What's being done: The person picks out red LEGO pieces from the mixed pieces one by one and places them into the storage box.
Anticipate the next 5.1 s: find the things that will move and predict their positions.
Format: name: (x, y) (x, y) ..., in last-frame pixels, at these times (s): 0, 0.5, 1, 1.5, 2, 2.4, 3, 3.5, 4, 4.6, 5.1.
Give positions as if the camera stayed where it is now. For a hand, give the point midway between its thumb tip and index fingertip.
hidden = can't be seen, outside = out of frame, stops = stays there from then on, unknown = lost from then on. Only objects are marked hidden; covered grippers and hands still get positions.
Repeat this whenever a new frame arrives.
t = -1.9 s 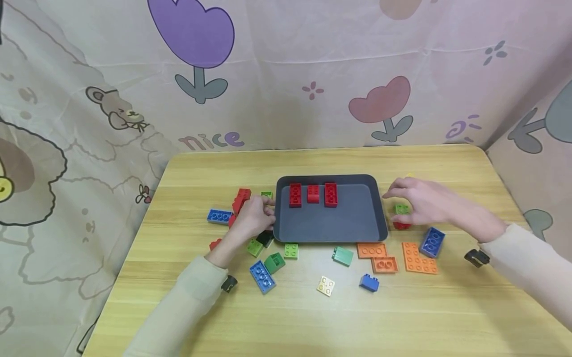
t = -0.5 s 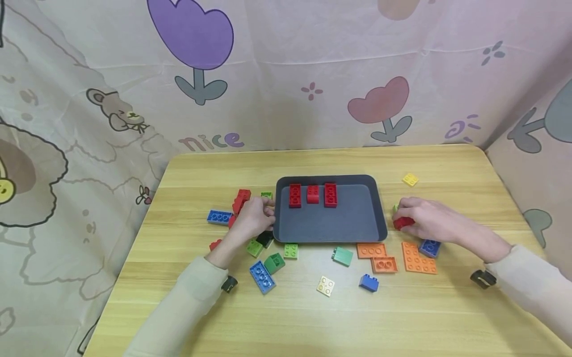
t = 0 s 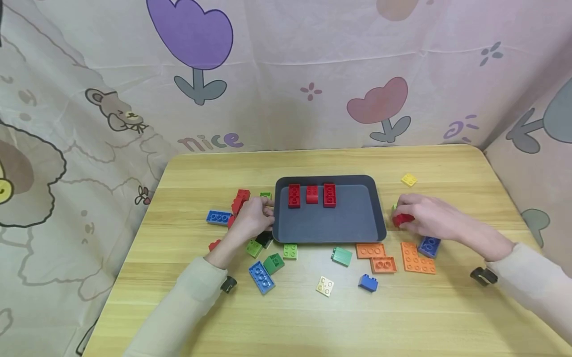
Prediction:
small red LEGO brick: (403, 219) (402, 211) (392, 201) (368, 197) (353, 193) (348, 191) stops
right hand: (396, 226) (393, 218) (383, 207) (360, 202) (345, 196) (339, 194) (336, 193) (334, 192) (334, 191) (339, 183) (359, 176)

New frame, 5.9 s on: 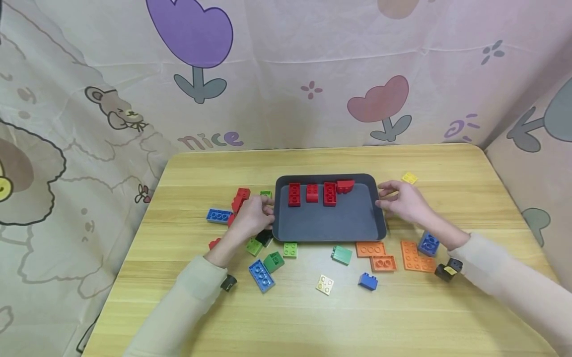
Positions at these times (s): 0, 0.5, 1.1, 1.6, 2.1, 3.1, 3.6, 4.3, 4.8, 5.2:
narrow red LEGO brick: (237, 204) (237, 204) (237, 204) (237, 204) (237, 204) (237, 204) (238, 207) (241, 201) (248, 197) (264, 197)
left hand: (269, 212) (269, 212) (269, 211) (268, 193) (248, 181) (230, 198) (231, 200) (231, 195) (240, 192) (259, 193)

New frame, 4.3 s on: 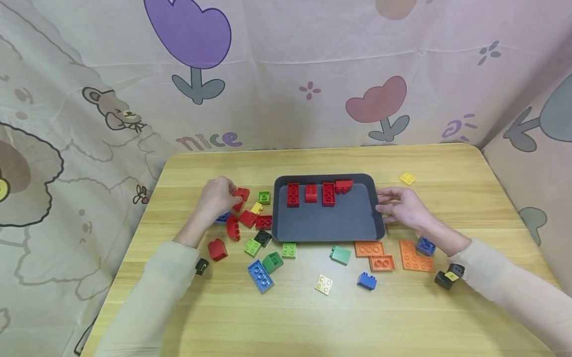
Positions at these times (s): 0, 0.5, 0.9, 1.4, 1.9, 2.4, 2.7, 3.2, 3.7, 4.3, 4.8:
narrow red LEGO brick: (240, 201) (247, 197) (263, 197) (288, 197) (311, 203) (332, 209) (341, 210) (353, 209) (354, 209) (354, 213) (348, 210)
left hand: (230, 195) (239, 192) (258, 194) (284, 198) (306, 207) (327, 214) (334, 214) (347, 209) (353, 205) (353, 207) (344, 204)

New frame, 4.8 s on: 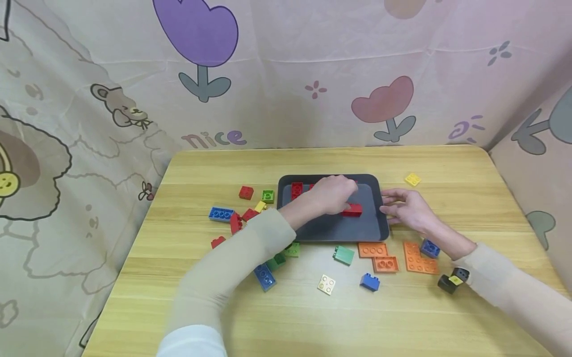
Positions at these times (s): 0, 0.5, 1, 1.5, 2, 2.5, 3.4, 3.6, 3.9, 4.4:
square red LEGO piece: (246, 192) (246, 192) (246, 192) (246, 192) (248, 191) (247, 190) (246, 188) (248, 185) (251, 182) (267, 182)
left hand: (348, 204) (310, 189) (267, 181) (247, 184) (246, 193) (242, 196) (241, 192) (243, 189) (247, 185) (264, 187)

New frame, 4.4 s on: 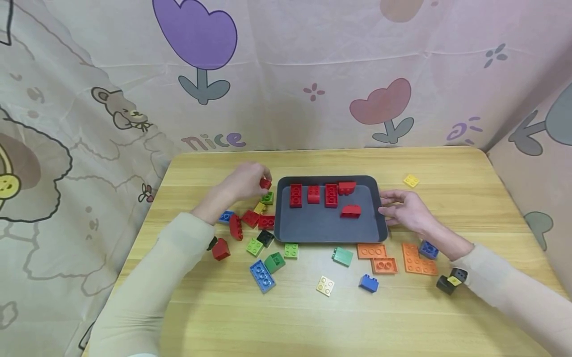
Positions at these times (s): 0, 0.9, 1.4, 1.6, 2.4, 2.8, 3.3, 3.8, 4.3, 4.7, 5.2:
square red LEGO piece: (265, 183) (298, 201) (313, 207) (319, 209) (330, 214) stops
left hand: (263, 188) (297, 206) (312, 214) (318, 217) (327, 224) (330, 224) (333, 224) (333, 224) (323, 215) (301, 200) (272, 199)

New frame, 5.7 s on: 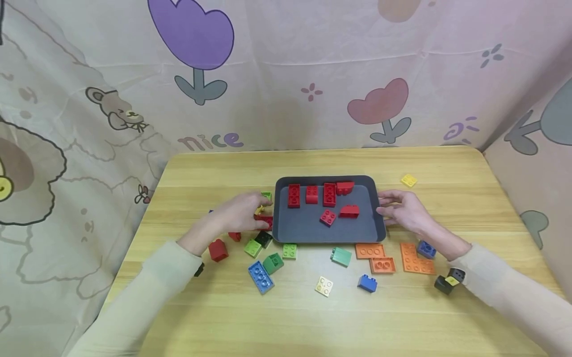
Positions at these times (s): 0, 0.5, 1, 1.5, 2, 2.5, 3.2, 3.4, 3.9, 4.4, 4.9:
rectangular red LEGO brick: (265, 222) (264, 223) (265, 221) (266, 221) (264, 218) (255, 210) (273, 209) (281, 211) (297, 212) (307, 213) (313, 211)
left hand: (265, 216) (265, 220) (267, 223) (266, 223) (263, 221) (253, 212) (272, 212) (280, 213) (296, 214) (306, 214) (311, 214)

